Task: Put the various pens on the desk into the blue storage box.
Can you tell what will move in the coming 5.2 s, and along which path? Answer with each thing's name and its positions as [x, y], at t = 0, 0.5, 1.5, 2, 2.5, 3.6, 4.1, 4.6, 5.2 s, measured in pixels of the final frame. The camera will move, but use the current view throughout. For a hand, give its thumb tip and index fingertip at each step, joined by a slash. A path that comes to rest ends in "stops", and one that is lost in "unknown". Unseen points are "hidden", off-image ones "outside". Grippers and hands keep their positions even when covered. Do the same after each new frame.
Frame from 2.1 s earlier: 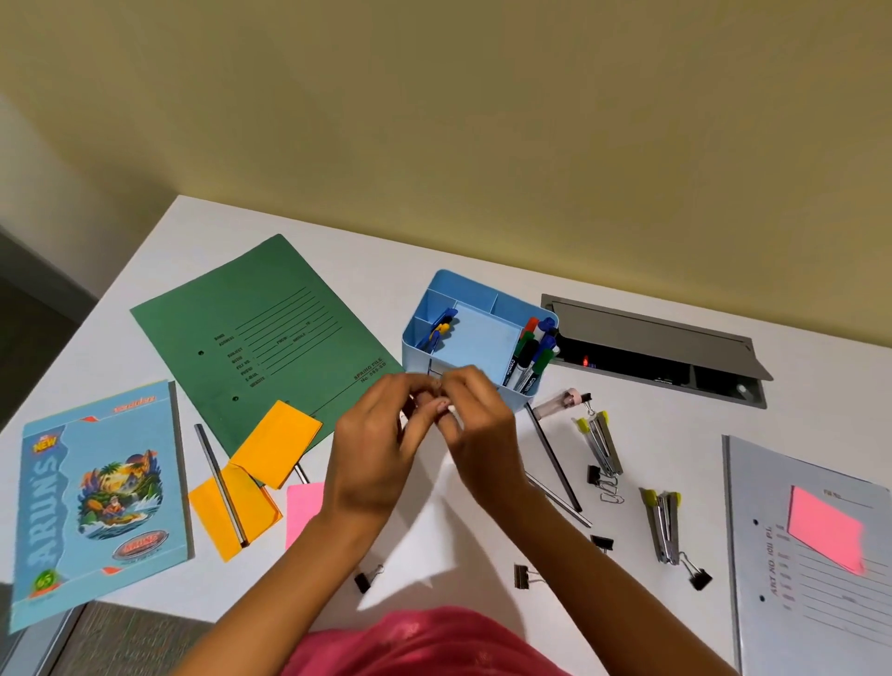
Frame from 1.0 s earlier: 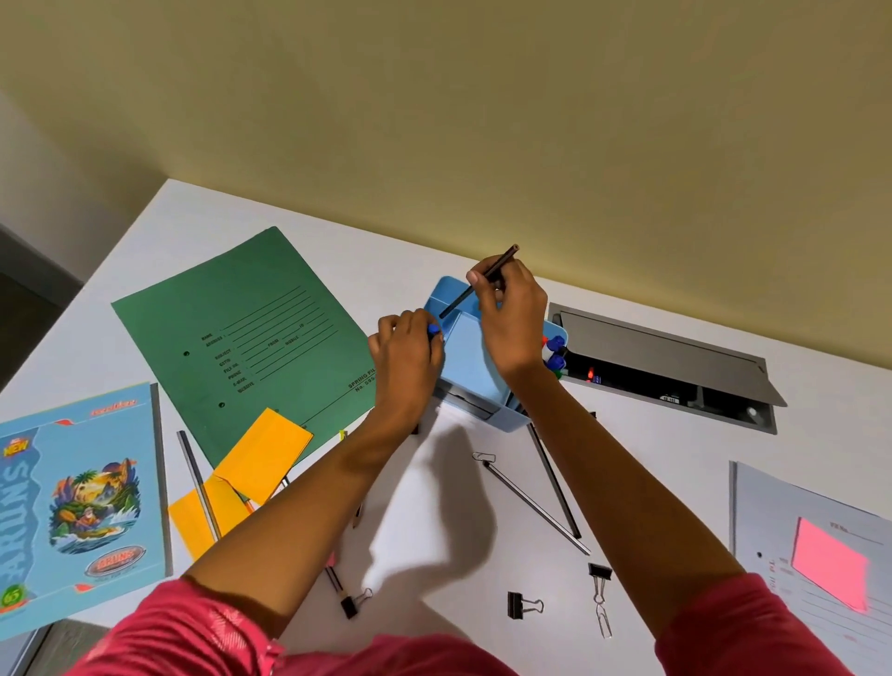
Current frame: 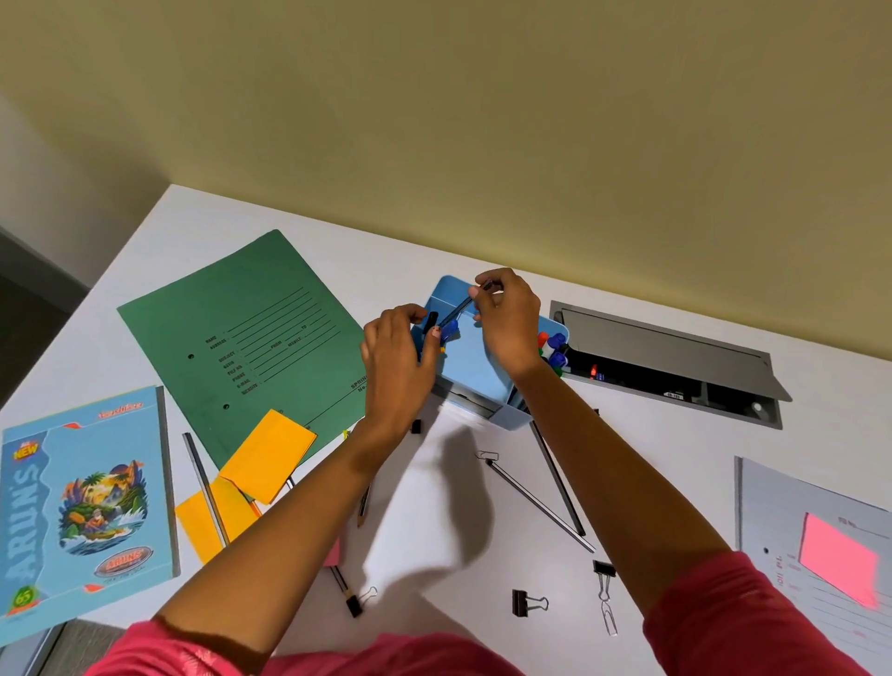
black and gray pencil: [557, 478] [557, 478] [521, 436] [439, 252] [443, 285] [428, 296] stops
silver striped pencil: [539, 505] [539, 505] [539, 505] [526, 488] [530, 500] [495, 453] [482, 419] [417, 236] [433, 278]
left hand: [431, 329]/[422, 316] [419, 400]/[424, 401] [525, 440]/[525, 431] [438, 244]/[447, 237] [444, 292]/[446, 284] [472, 462]/[487, 448] [469, 429]/[474, 418] [420, 248]/[419, 233] [433, 287]/[428, 270]
right hand: [476, 287]/[481, 282] [582, 413]/[582, 407] [518, 492]/[525, 490] [518, 489]/[529, 483] [530, 515]/[533, 505] [498, 467]/[497, 449] [522, 399]/[527, 404] [545, 398]/[564, 371] [536, 455]/[546, 426]

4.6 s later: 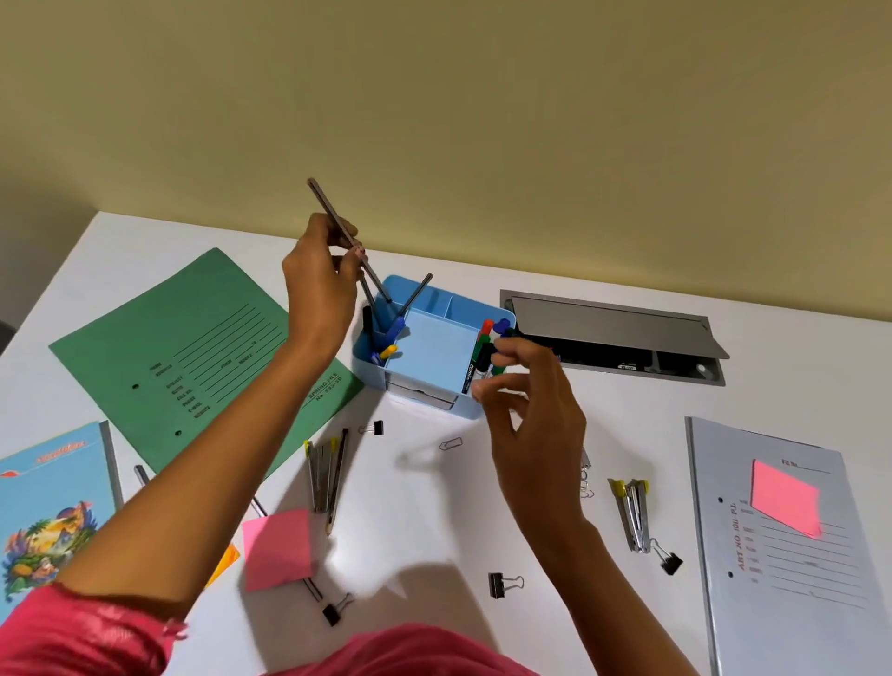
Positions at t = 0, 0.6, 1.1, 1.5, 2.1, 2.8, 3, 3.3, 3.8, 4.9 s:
silver striped pencil: [348, 237] [376, 279] [375, 287] stops
black striped pencil: [337, 481] [337, 481] [337, 481] [322, 509] [322, 542] [198, 610] [183, 601] [199, 576] [282, 459] [333, 330]
gray striped pencil: [312, 588] [312, 588] [312, 588] [312, 588] [312, 588] [309, 581] [311, 533] [363, 506] [431, 332] [385, 294]
left hand: [354, 249]/[351, 234] [376, 287]/[369, 271] [295, 430]/[290, 418] [280, 561]/[293, 556] [297, 577]/[297, 568] [196, 572]/[197, 577] [175, 572]/[176, 572] [190, 545]/[197, 542] [277, 438]/[281, 429] [318, 312]/[320, 307]
right hand: [484, 379]/[498, 350] [488, 436]/[493, 407] [470, 478]/[454, 473] [352, 503]/[318, 491] [349, 522]/[346, 516] [308, 586]/[337, 560] [346, 551]/[358, 542] [404, 505]/[399, 503] [491, 311]/[482, 307] [430, 281]/[430, 276]

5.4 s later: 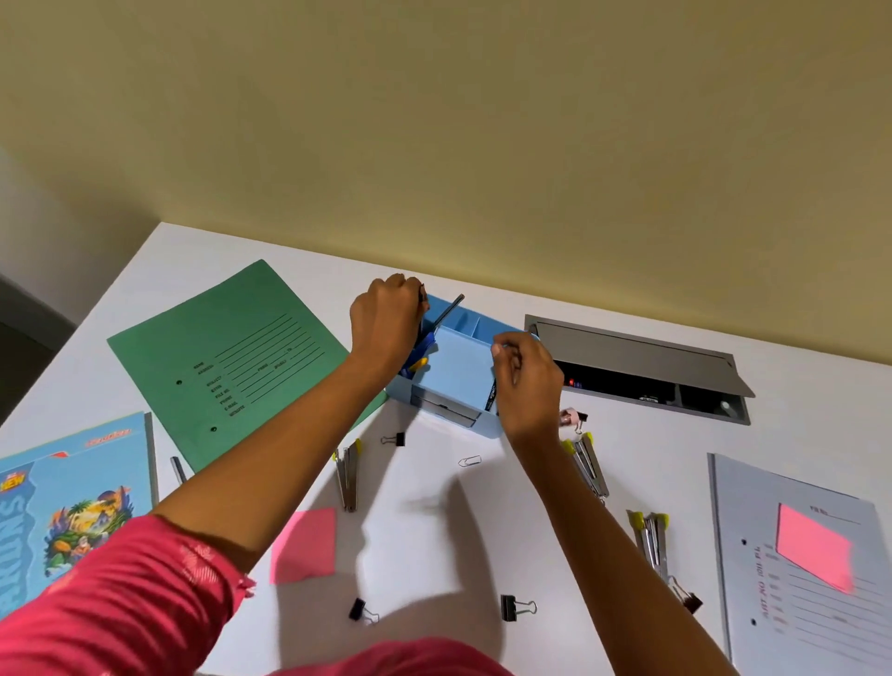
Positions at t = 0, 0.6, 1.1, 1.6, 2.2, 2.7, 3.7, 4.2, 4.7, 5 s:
dark gray pencil: [446, 312] [438, 313] [420, 310] hidden hidden hidden hidden hidden hidden hidden
black striped pencil: [420, 300] [406, 311] [405, 316] [404, 323] hidden hidden hidden hidden hidden hidden
silver and black pencil: [178, 470] [178, 470] [178, 470] [178, 470] [192, 509] [244, 504] [422, 291] [414, 303] [411, 310] [411, 310]
left hand: [412, 292]/[410, 297] [393, 299]/[388, 278] [408, 290]/[406, 289] [361, 318]/[365, 315] [218, 550]/[199, 565] [236, 549]/[225, 574] [326, 486]/[340, 483] [322, 488]/[336, 487] [285, 537]/[304, 528] [288, 572]/[304, 559]
right hand: [501, 345]/[499, 342] [439, 317]/[443, 306] [439, 310]/[418, 285] [443, 309]/[436, 281] [313, 512]/[290, 506] [278, 551]/[248, 527] [429, 282]/[430, 283] [414, 311]/[423, 304] [422, 419]/[417, 414] [401, 552]/[395, 548]

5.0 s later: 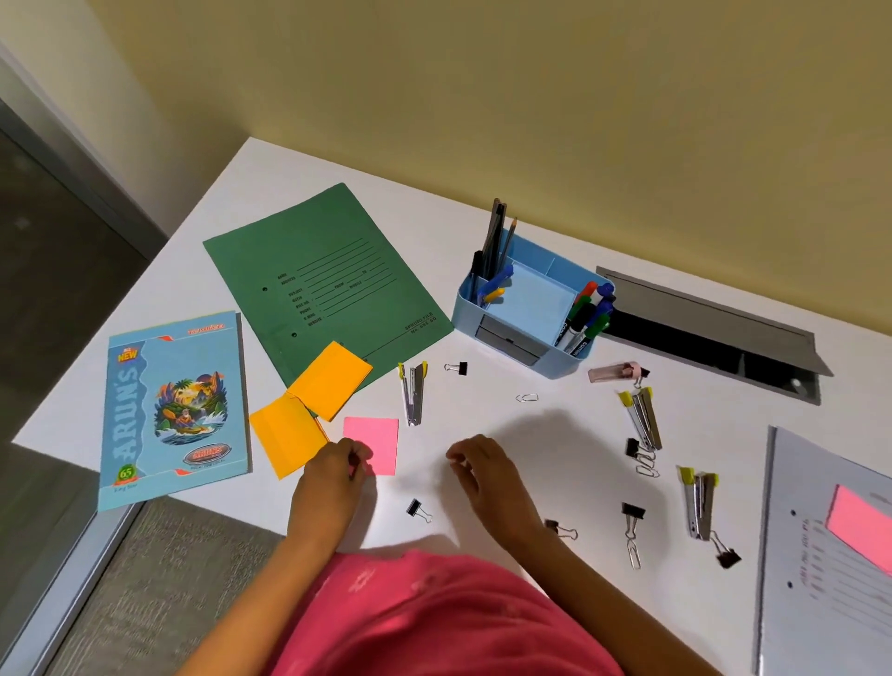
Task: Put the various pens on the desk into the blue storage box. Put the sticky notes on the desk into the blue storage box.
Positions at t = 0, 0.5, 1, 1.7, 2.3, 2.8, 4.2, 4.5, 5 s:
clear tube with pink cap: [615, 372] [615, 372] [597, 386] [602, 292] [514, 251] [497, 265] [489, 277] stops
yellow-tipped metal stapler: [641, 418] [641, 418] [641, 418] [641, 418] [641, 418] [641, 418] [639, 412] [656, 395] [678, 291]
left hand: [357, 464]/[370, 456] [407, 480]/[408, 449] [421, 468]/[421, 438] [512, 284]/[471, 247] [471, 276]/[479, 272] [463, 264]/[481, 252] [441, 416]/[462, 415] [473, 405]/[493, 401] [563, 356]/[572, 333]
right hand: [459, 463]/[453, 459] [631, 438]/[627, 407] [605, 393]/[611, 371] [604, 298]/[624, 278] [531, 246]/[529, 214] [498, 267]/[505, 256] [636, 434]/[653, 425] [651, 402]/[659, 402] [667, 285]/[706, 269]

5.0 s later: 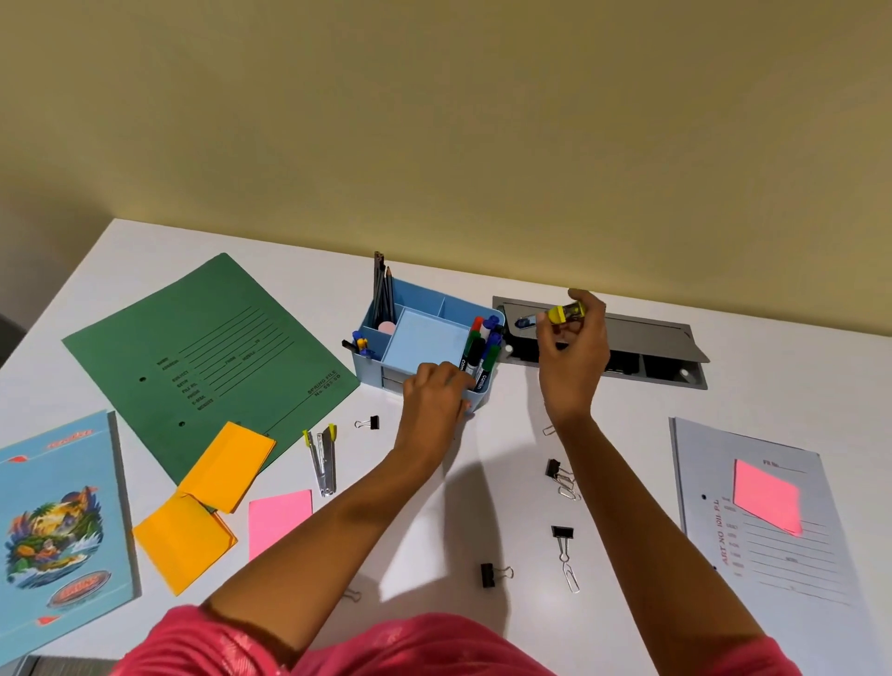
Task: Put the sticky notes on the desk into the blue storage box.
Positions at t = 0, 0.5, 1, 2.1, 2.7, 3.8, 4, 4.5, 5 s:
blue storage box: [425, 343] [428, 347] [437, 356] stops
yellow-tipped metal stapler: [552, 316] [538, 325] [497, 348] [480, 352] stops
yellow-tipped metal stapler: [322, 459] [322, 459] [322, 459] [322, 459] hidden [393, 439] [416, 424] [523, 352] [476, 350]
left hand: [465, 395]/[471, 370] [434, 406]/[450, 411] [365, 387]/[395, 400] [451, 350]/[464, 351] [340, 428]/[333, 418] [373, 460]/[390, 447] [394, 442]/[411, 432] [424, 377]/[439, 364] [435, 355]/[457, 338]
right hand: [540, 313]/[570, 294] [533, 313]/[554, 310] [477, 341]/[499, 338] [484, 354]/[481, 343] [489, 410]/[488, 404] [410, 429]/[406, 409] [427, 418]/[431, 400] [530, 344]/[542, 335] [467, 347]/[477, 337]

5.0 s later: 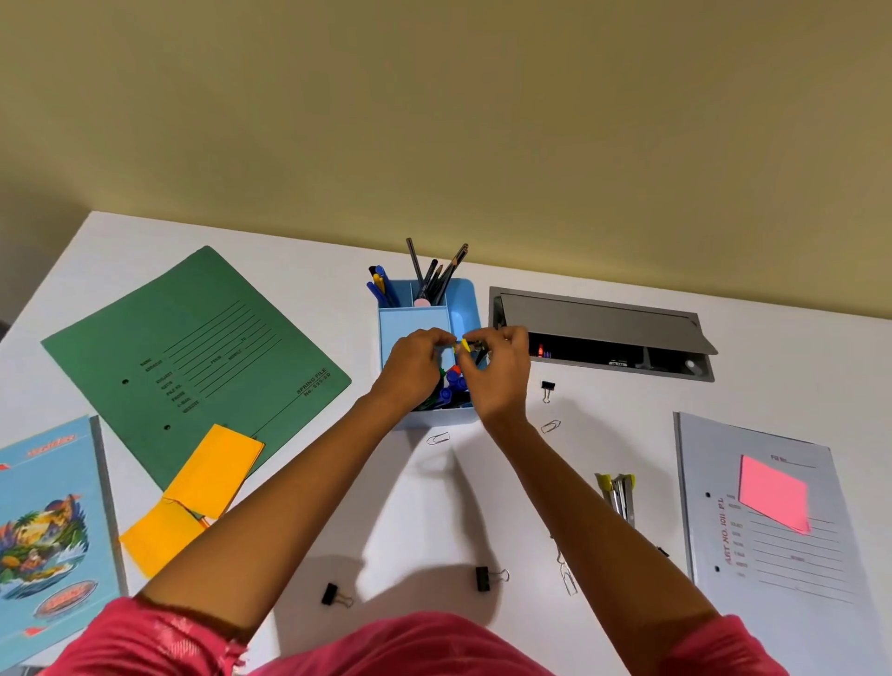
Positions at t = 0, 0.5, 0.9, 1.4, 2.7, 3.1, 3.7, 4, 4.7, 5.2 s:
yellow-tipped metal stapler: [617, 498] [617, 498] [617, 498] [617, 498] hidden [610, 490] [504, 398] [478, 377] stops
left hand: [427, 354]/[450, 335] [442, 348]/[455, 342] [445, 346]/[454, 342] [437, 344]/[449, 341] [328, 609]/[344, 580] [335, 589]/[350, 570] [417, 437]/[419, 413] [434, 363]/[452, 344] [441, 358]/[455, 352] [436, 381]/[446, 355]
right hand: [461, 345]/[471, 334] [456, 357]/[466, 348] [477, 357]/[473, 349] [481, 365]/[477, 335] [589, 511]/[601, 479] [619, 496]/[618, 478] [498, 386]/[513, 370] [471, 379]/[479, 362] [484, 365]/[483, 363] [557, 414]/[558, 405]

